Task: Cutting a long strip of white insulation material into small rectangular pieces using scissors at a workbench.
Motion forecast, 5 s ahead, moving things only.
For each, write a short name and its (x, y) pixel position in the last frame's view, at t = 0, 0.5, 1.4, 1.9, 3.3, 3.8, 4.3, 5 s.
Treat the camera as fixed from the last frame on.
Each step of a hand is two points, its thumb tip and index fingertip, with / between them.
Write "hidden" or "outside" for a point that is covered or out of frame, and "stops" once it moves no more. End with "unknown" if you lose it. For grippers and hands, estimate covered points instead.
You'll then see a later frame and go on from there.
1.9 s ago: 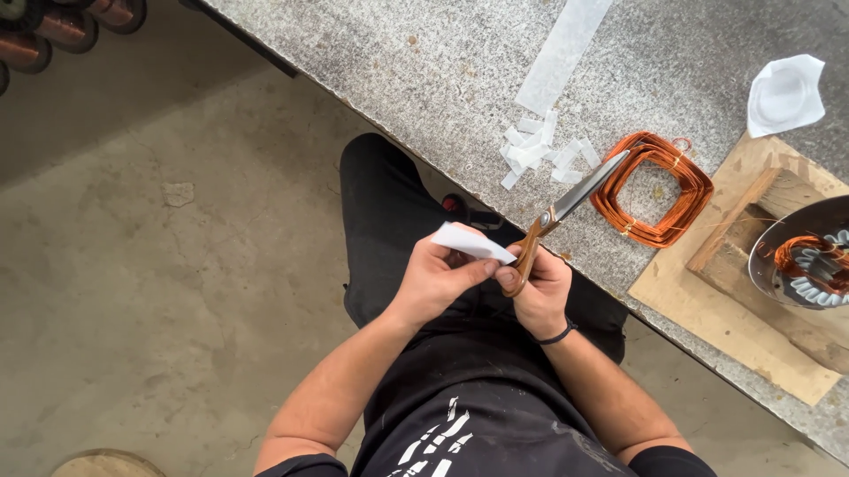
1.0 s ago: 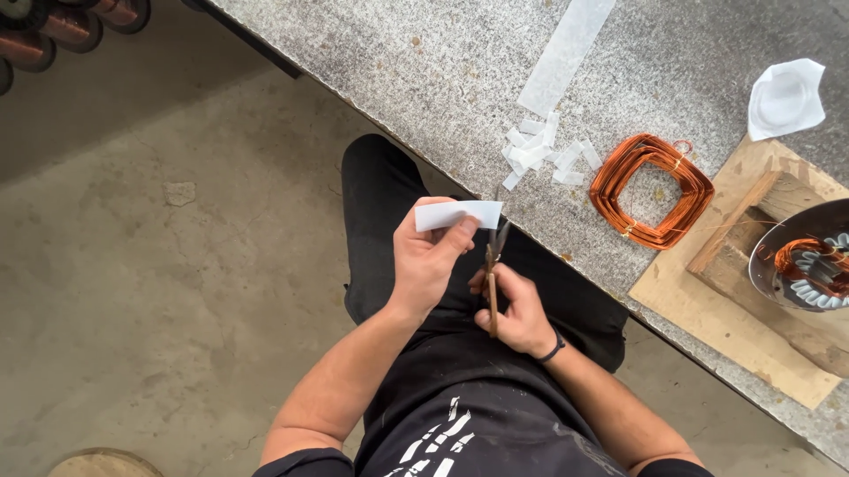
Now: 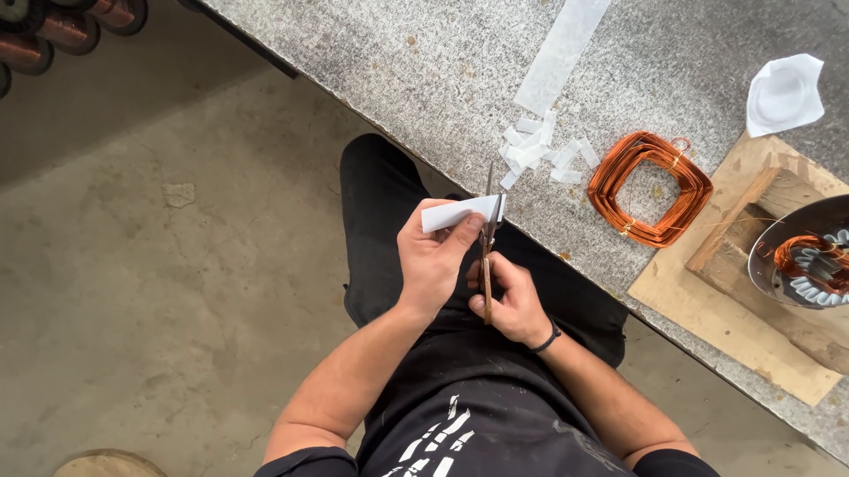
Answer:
metal scissors with brown handles: (487, 245) (484, 241) (529, 220) (493, 241) (485, 236) (487, 234) (494, 229) (479, 237)
folded white insulation strip: (463, 212) (459, 208) (461, 262) (451, 216) (458, 197) (457, 196) (452, 193) (458, 195)
left hand: (478, 215)/(467, 210) (475, 213)/(462, 208) (480, 271)/(474, 257) (460, 219)/(455, 211) (465, 197)/(458, 189) (468, 195)/(461, 188) (453, 189)/(458, 186) (459, 193)/(459, 185)
right hand: (466, 300)/(468, 276) (465, 292)/(472, 283) (486, 262)/(493, 257) (474, 298)/(475, 267) (471, 290)/(477, 280) (471, 285)/(478, 280) (475, 279)/(482, 279) (463, 293)/(472, 277)

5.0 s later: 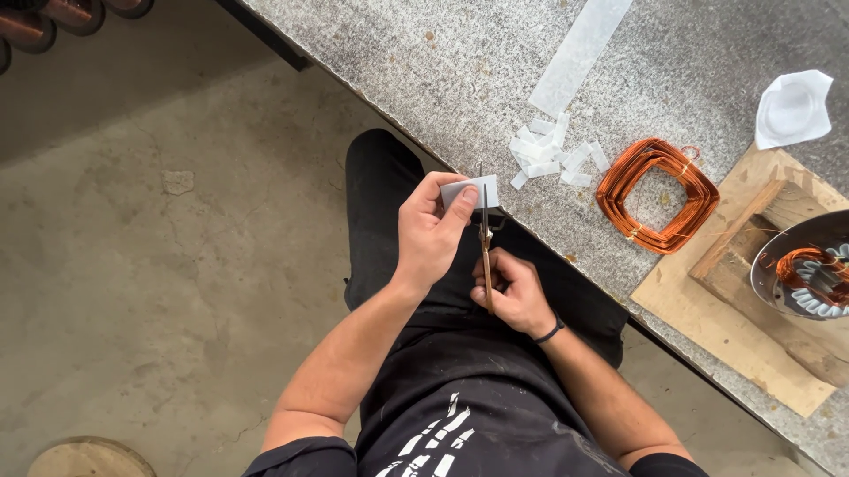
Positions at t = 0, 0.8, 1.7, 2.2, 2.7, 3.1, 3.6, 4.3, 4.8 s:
left hand: (471, 190)/(471, 182) (478, 187)/(477, 184) (450, 183)/(464, 182) (473, 191)/(474, 188) (479, 187)/(480, 187) (479, 187)/(480, 187) (463, 182)/(475, 176) (484, 192)/(481, 204) (484, 191)/(479, 206)

